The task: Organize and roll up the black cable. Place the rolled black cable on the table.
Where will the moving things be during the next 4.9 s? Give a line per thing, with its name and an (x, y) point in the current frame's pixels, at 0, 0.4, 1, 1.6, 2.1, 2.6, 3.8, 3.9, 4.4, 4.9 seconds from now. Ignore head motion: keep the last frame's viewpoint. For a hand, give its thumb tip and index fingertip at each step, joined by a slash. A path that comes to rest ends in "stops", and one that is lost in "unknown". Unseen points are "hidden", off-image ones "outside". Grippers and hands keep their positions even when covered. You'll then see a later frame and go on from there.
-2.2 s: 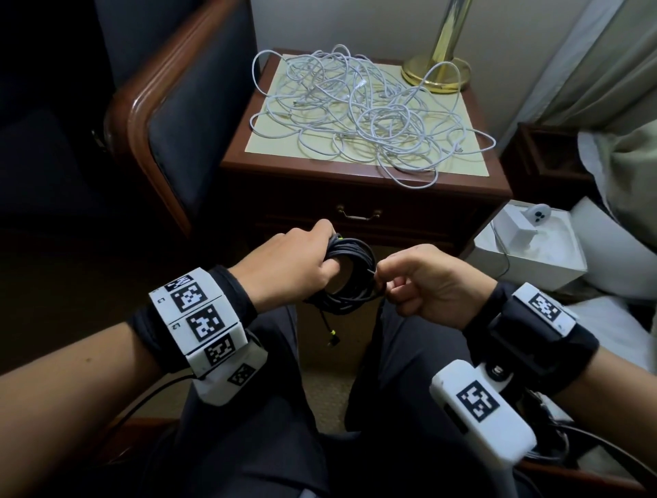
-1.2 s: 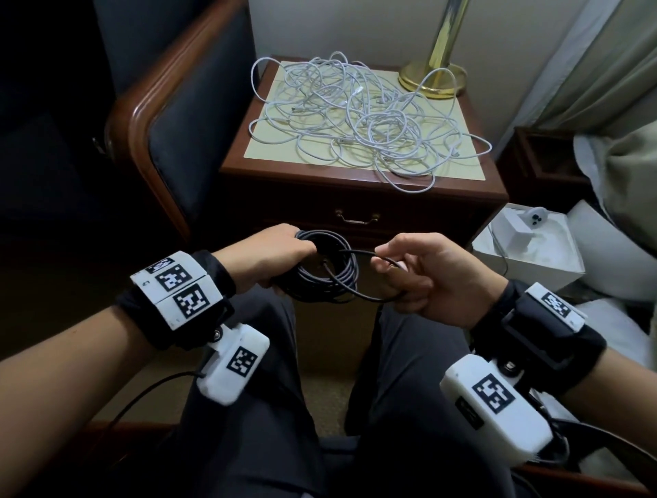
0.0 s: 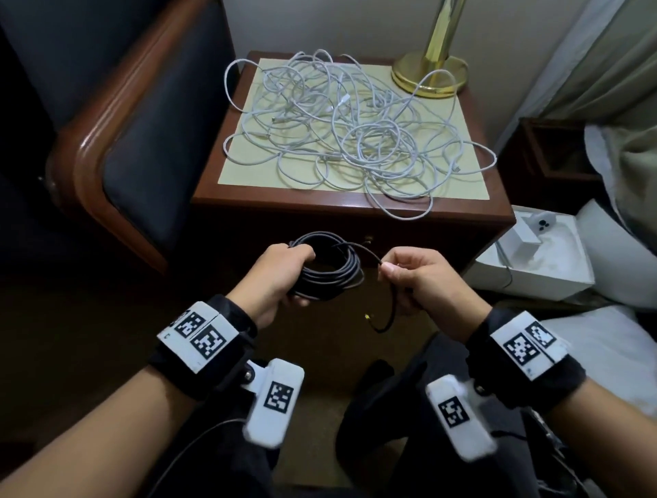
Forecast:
black cable: (326, 266) (351, 225) (378, 244) (360, 246) (376, 228) (387, 220) (511, 127) (517, 104) (466, 74) (452, 104)
left hand: (313, 251)/(315, 258) (339, 202)/(335, 213) (372, 225)/(375, 237) (355, 205)/(364, 228) (378, 224)/(368, 227) (367, 209)/(359, 209) (325, 151)/(305, 140) (327, 152)/(307, 144) stops
right hand: (381, 264)/(385, 280) (376, 239)/(367, 246) (388, 234)/(390, 238) (370, 234)/(364, 230) (385, 218)/(385, 216) (389, 206)/(389, 215) (529, 122)/(532, 123) (532, 101)/(533, 104) (475, 74)/(472, 83) (461, 104)/(467, 115)

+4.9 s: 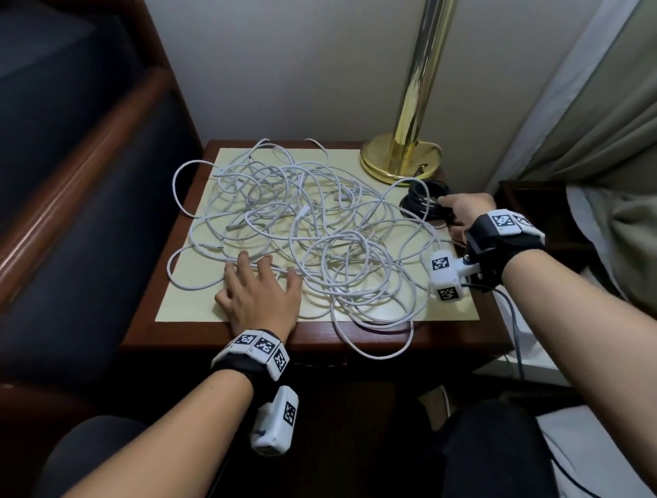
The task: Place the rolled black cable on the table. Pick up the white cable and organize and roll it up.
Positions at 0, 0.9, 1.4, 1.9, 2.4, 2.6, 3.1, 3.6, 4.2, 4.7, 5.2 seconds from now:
white cable: (346, 258) (331, 261) (348, 328) (325, 313) (271, 235) (255, 283) (245, 423) (280, 386) (266, 371) (294, 402) (314, 434)
left hand: (290, 271)/(269, 259) (288, 271)/(270, 259) (283, 278)/(277, 257) (267, 308)/(240, 367) outside (29, 188)/(69, 208) (227, 295)/(259, 322) (270, 328)/(291, 372) (235, 293)/(266, 323) (251, 318)/(285, 349) (291, 378)/(314, 430)
right hand: (436, 201)/(445, 209) (327, 251)/(334, 258) (349, 292)/(368, 310) (352, 351)/(388, 356) (453, 298)/(482, 312) (383, 362)/(409, 385) (316, 417)/(329, 448) (376, 338)/(418, 434) (343, 410)/(362, 466) (363, 435)/outside (345, 371)/(350, 423)

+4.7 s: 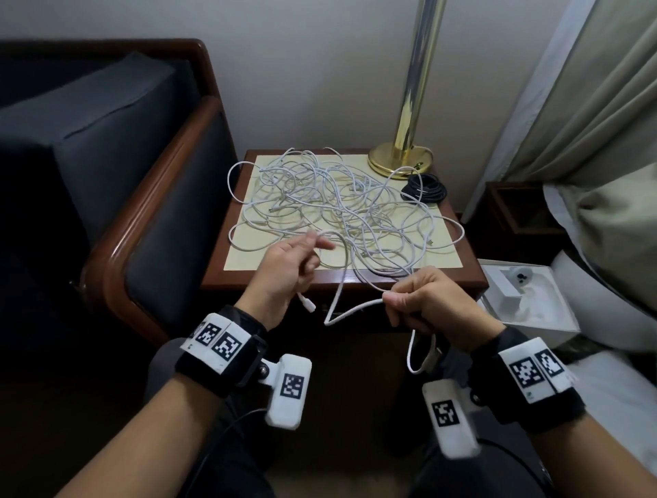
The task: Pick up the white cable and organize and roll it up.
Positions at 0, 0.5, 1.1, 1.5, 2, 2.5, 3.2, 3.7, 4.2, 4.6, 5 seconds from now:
white cable: (338, 282) (350, 304) (258, 267) (291, 300) (337, 331) (301, 299) (246, 284) (305, 331) (259, 283) (189, 265) (256, 310)
left hand: (312, 230)/(332, 248) (336, 269)/(351, 294) (223, 247)/(223, 258) (285, 260)/(301, 273) (344, 293)/(341, 320) (267, 270)/(247, 294) (223, 247)/(234, 266) (320, 282)/(313, 315) (236, 255)/(213, 285) (146, 230)/(151, 259) (258, 265)/(270, 293)
right hand: (381, 293)/(395, 323) (369, 257)/(373, 284) (373, 310)/(385, 316) (337, 321)/(351, 342) (350, 294)/(373, 313) (368, 304)/(381, 301) (337, 312)/(344, 317) (310, 304)/(329, 290) (342, 273)/(352, 276) (332, 270)/(345, 266) (287, 324)/(298, 325)

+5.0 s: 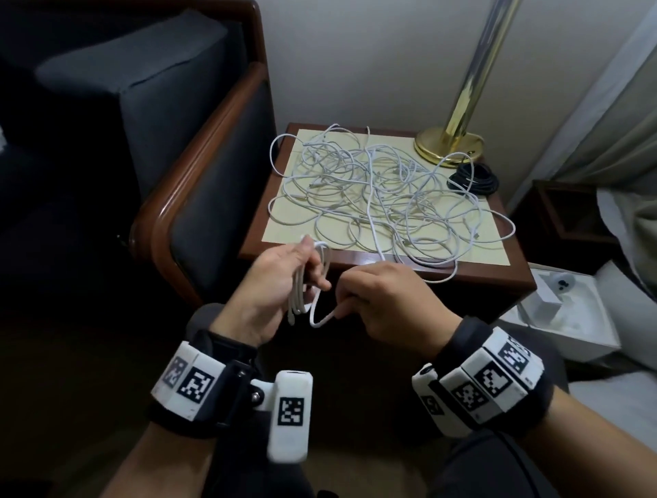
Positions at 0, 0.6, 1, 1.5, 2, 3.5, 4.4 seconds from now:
white cable: (306, 282) (336, 313) (259, 247) (263, 245) (345, 314) (297, 282) (345, 335)
left hand: (310, 237)/(320, 266) (354, 275)/(340, 306) (228, 208)/(220, 238) (246, 205)/(261, 222) (348, 280)/(358, 303) (292, 252)/(304, 263) (359, 309)/(354, 330)
right hand: (339, 299)/(347, 303) (342, 307)/(371, 280) (403, 242)/(409, 239) (378, 306)/(385, 312) (404, 286)/(416, 313) (370, 345)/(378, 355) (376, 332)/(404, 341)

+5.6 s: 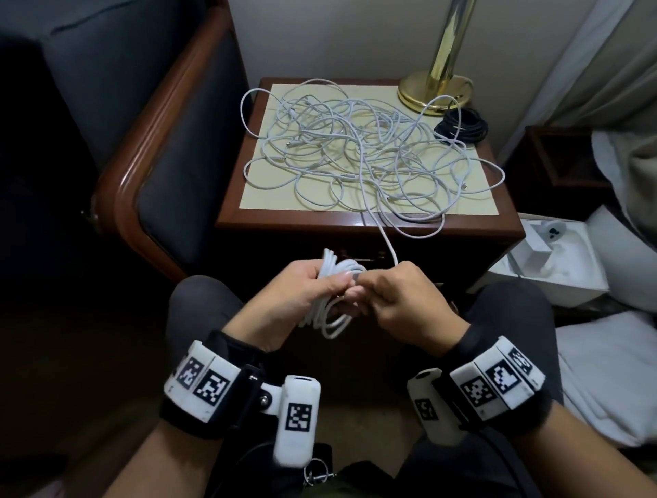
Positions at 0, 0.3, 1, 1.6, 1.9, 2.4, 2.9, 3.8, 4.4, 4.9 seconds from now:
white cable: (333, 296) (344, 304) (233, 258) (225, 236) (236, 240) (287, 263) (350, 304) (264, 254) (276, 256) (338, 294)
left hand: (349, 273)/(357, 286) (363, 280)/(365, 295) (209, 218)/(226, 236) (208, 207)/(217, 211) (220, 210)/(232, 213) (295, 237)/(305, 243) (368, 278)/(371, 293) (241, 225)/(249, 234) (294, 237)/(301, 241) (353, 276)/(356, 289)
right hand: (350, 286)/(367, 307) (357, 281)/(372, 290) (380, 271)/(405, 263) (385, 274)/(385, 268) (379, 298)/(382, 303) (355, 307)/(371, 337) (383, 261)/(393, 295) (396, 297)/(409, 296) (357, 332)/(361, 350) (390, 274)/(389, 302)

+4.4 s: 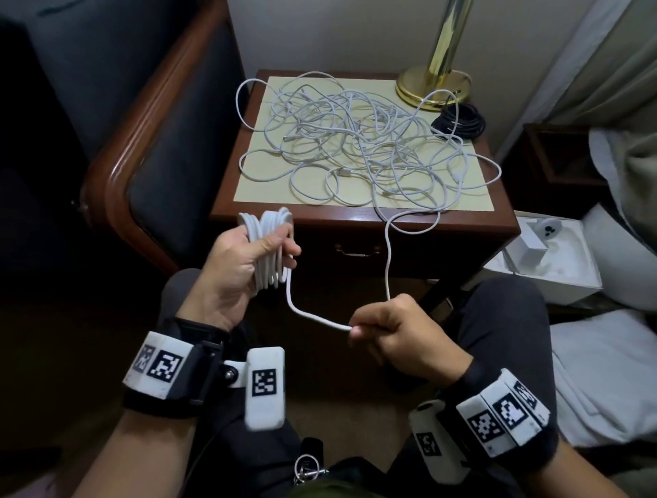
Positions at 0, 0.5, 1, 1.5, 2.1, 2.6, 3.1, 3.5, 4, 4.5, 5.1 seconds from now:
white cable: (268, 249) (330, 287) (310, 278) (240, 239) (308, 295) (336, 308) (249, 264) (241, 249) (231, 256) (245, 255) (332, 295)
left hand: (287, 229)/(293, 234) (345, 269)/(349, 282) (311, 270)/(317, 273) (220, 214)/(232, 221) (330, 279)/(332, 289) (361, 302)/(360, 311) (225, 241)/(235, 248) (239, 211)/(248, 220) (225, 213)/(227, 219) (253, 217)/(253, 219) (353, 275)/(363, 291)
right hand: (350, 326)/(353, 344) (383, 268)/(382, 296) (368, 306)/(384, 319) (391, 294)/(402, 300) (364, 295)/(371, 324) (367, 286)/(382, 315) (399, 281)/(417, 281) (377, 308)/(371, 312) (359, 293)/(379, 284) (369, 296)/(380, 304) (364, 276)/(368, 294)

